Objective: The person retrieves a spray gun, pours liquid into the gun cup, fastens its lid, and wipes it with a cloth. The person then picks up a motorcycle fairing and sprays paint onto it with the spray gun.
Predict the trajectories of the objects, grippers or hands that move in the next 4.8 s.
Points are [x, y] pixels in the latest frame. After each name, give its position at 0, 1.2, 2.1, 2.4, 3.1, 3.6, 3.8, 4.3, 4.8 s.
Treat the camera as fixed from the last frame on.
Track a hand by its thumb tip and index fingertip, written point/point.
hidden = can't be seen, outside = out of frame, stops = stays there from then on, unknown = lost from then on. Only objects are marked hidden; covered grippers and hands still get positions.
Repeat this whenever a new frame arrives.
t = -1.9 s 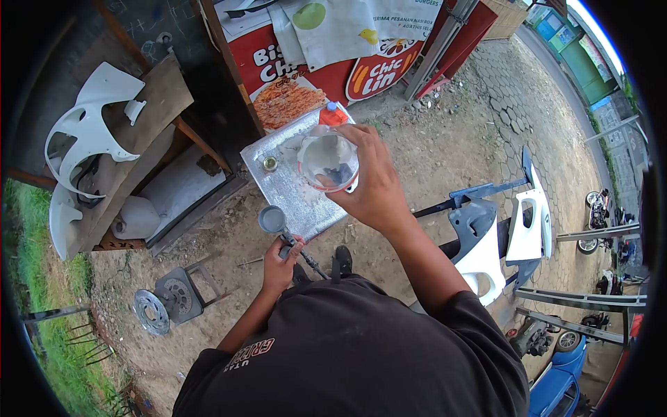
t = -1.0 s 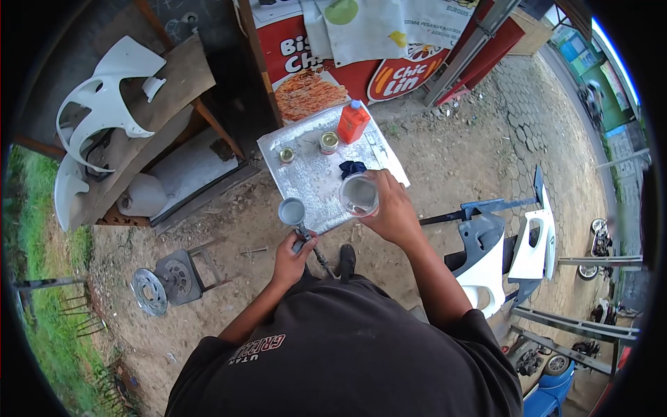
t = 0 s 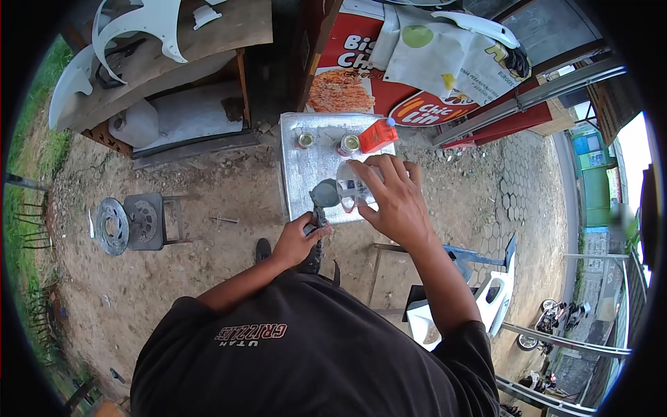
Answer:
grey metal spray gun: [321, 203] [325, 197] [320, 199] [314, 206] [294, 209] [299, 208] [300, 209] [305, 205] [340, 202]
clear plastic cup: [360, 185] [345, 169] [350, 179] [358, 187] [365, 157] [373, 149] stops
left hand: [330, 230]/[319, 225] [331, 224]/[319, 221] [327, 227]/[316, 224] [321, 230]/[314, 226] [311, 225]/[308, 224] [315, 224]/[312, 222] [314, 225]/[313, 222] [319, 224]/[317, 220] [346, 233]/[342, 225]
right hand: [365, 203]/[356, 164] [364, 181]/[324, 160] [353, 199]/[358, 157] [342, 201]/[362, 176] [353, 162]/[371, 155] [360, 154]/[379, 152] [358, 155]/[381, 154] [372, 172]/[386, 169] [339, 213]/[345, 180]

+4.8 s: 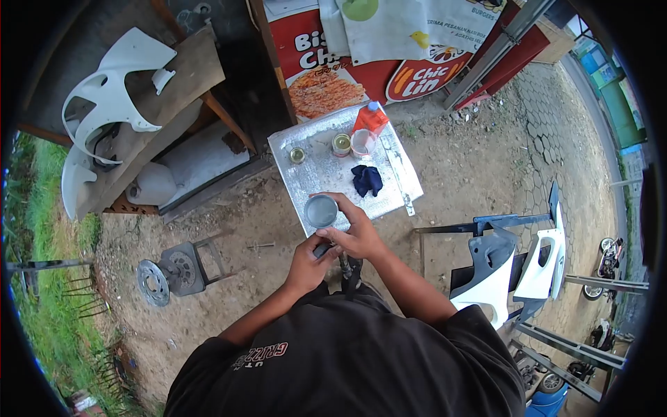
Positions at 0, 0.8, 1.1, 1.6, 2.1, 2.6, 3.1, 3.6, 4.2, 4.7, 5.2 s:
grey metal spray gun: [323, 219] [330, 230] [333, 229] [323, 223] [319, 217] [334, 192] [421, 98] [443, 32] [397, 57] [299, 124] [231, 206]
round grey spray gun lid: [322, 249] [316, 232] [332, 234] [315, 219] [320, 211] [335, 155] hidden hidden hidden [247, 47] [169, 194]
left hand: [340, 247]/[337, 239] [335, 248]/[322, 192] [357, 251]/[362, 187] [344, 239]/[335, 156] [351, 226]/[334, 141] [348, 224]/[320, 84] unknown
right hand: [319, 234]/[318, 197] [326, 250]/[322, 202] [325, 248]/[323, 197] [312, 249]/[313, 187] [306, 247]/[309, 174] [336, 215]/[298, 167] [476, 10]/[339, 45] outside [414, 9]/[342, 37] [278, 125]/[281, 114] [222, 239]/[215, 207]

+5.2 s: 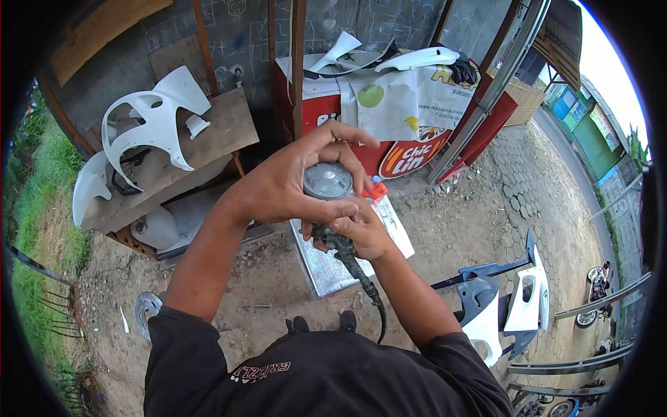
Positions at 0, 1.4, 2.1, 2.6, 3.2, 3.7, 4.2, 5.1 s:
grey metal spray gun: [331, 208] [422, 288] [405, 278] [402, 264] [401, 285] [396, 285] [381, 297] [334, 306]
round grey spray gun lid: [328, 180] [425, 281] [412, 268] [401, 257] [401, 280] [396, 280] [382, 290] [333, 297]
dark blue cloth: hidden [364, 245] [397, 271] [340, 233] [335, 258] [327, 251] stops
left hand: [349, 218]/[367, 142] [368, 249]/[368, 238] [405, 274]/[425, 260] [376, 238]/[378, 223] [351, 252]/[353, 244] [411, 295]/[410, 266] [402, 298]/[399, 273] [343, 346]/[341, 338]
right hand: [332, 222]/[307, 215] [416, 291]/[423, 271] [396, 278]/[393, 259] [399, 274]/[397, 251] [394, 293]/[395, 268] [390, 297]/[385, 278] [368, 316]/[370, 293] [339, 320]/[335, 321]

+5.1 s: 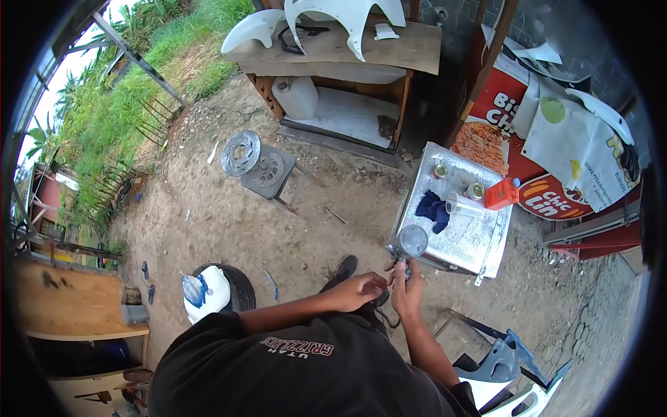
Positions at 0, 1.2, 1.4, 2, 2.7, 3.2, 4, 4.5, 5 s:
grey metal spray gun: [406, 248] [301, 303] [283, 295] [269, 286] [297, 247] [375, 273] [367, 376] [403, 391] [440, 342]
round grey spray gun lid: [413, 240] [318, 306] [296, 295] [281, 282] [305, 237] [382, 266] [378, 378] [414, 391] [450, 339]
left hand: [379, 291]/[384, 284] [297, 332]/[305, 330] [280, 327]/[287, 324] [275, 323]/[282, 318] [297, 292]/[306, 283] [297, 273]/[299, 268] [313, 237]/[315, 235] [284, 273]/[282, 272] [307, 306]/[308, 301]
right hand: [400, 262]/[394, 263] [287, 313]/[291, 300] [269, 307]/[273, 295] [257, 297]/[263, 291] [290, 259]/[290, 258] [367, 283]/[363, 285] [357, 377]/[352, 371] [390, 391]/[386, 385] [433, 347]/[425, 344]

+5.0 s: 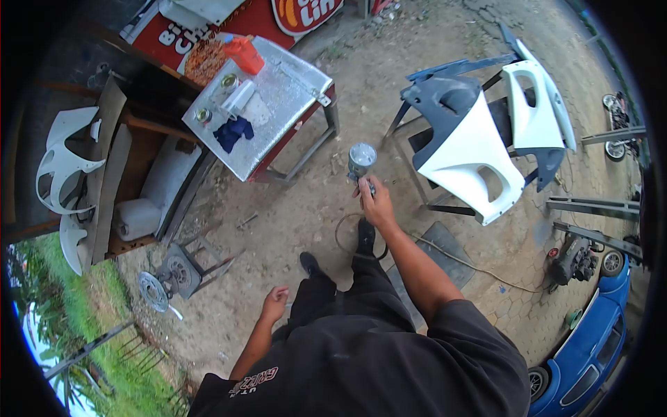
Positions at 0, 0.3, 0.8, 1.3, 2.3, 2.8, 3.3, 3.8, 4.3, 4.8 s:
grey metal spray gun: [362, 169] [345, 157] [310, 156] [313, 150] [282, 225] [214, 256] [187, 262] [169, 242] [152, 188] [127, 197]
round grey spray gun lid: [363, 155] [349, 146] [315, 142] [319, 135] [288, 215] [210, 246] [181, 253] [166, 235] [151, 180] [126, 190]
left hand: [287, 292]/[286, 288] [316, 293]/[317, 290] [312, 297]/[313, 296] [311, 293]/[312, 292] [304, 256]/[306, 249] [261, 287]/[263, 280] [264, 332]/[267, 333] [240, 317]/[247, 318] [184, 267]/[189, 263] [69, 215]/[77, 206]
right hand: [360, 181]/[358, 188] [342, 166]/[340, 173] [309, 165]/[303, 172] [310, 159]/[306, 167] [278, 238]/[277, 240] [213, 269]/[219, 264] [189, 276]/[199, 272] [171, 250]/[178, 251] [151, 201]/[158, 203] [126, 208]/[134, 210]

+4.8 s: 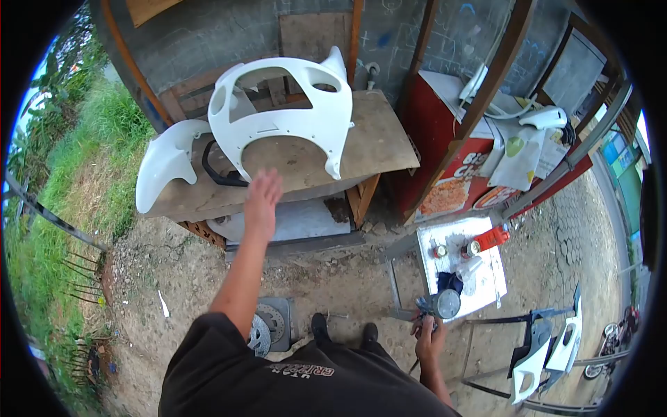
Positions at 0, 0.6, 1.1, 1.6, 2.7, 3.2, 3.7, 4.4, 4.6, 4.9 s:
grey metal spray gun: [438, 306] [422, 299] [412, 230] [400, 188] [451, 272] [455, 261] [460, 263] [526, 383] [525, 411] outside
round grey spray gun lid: [448, 303] [427, 294] [421, 219] [437, 171] [462, 268] [462, 257] [469, 254] [559, 374] [560, 399] outside
large white motorcycle front fairing: [283, 120] [296, 117] [288, 118] [288, 118] [296, 125] [295, 117] [194, 183] [172, 262] [160, 279] [158, 317]
left hand: [261, 177]/[265, 173] [252, 106]/[265, 107] [284, 210]/[291, 207] [380, 313]/[381, 305] [261, 54]/[262, 56] [211, 99]/[227, 85] [133, 289]/[142, 239] [136, 387]/[124, 347] [134, 407]/[120, 370] outside/[125, 403]
right hand: [429, 315]/[419, 315] [417, 307]/[410, 311] [406, 243]/[392, 243] [390, 197]/[366, 191] [445, 279]/[431, 278] [451, 270]/[437, 271] [458, 276]/[441, 272] [518, 398]/[497, 385] outside/[492, 415] outside

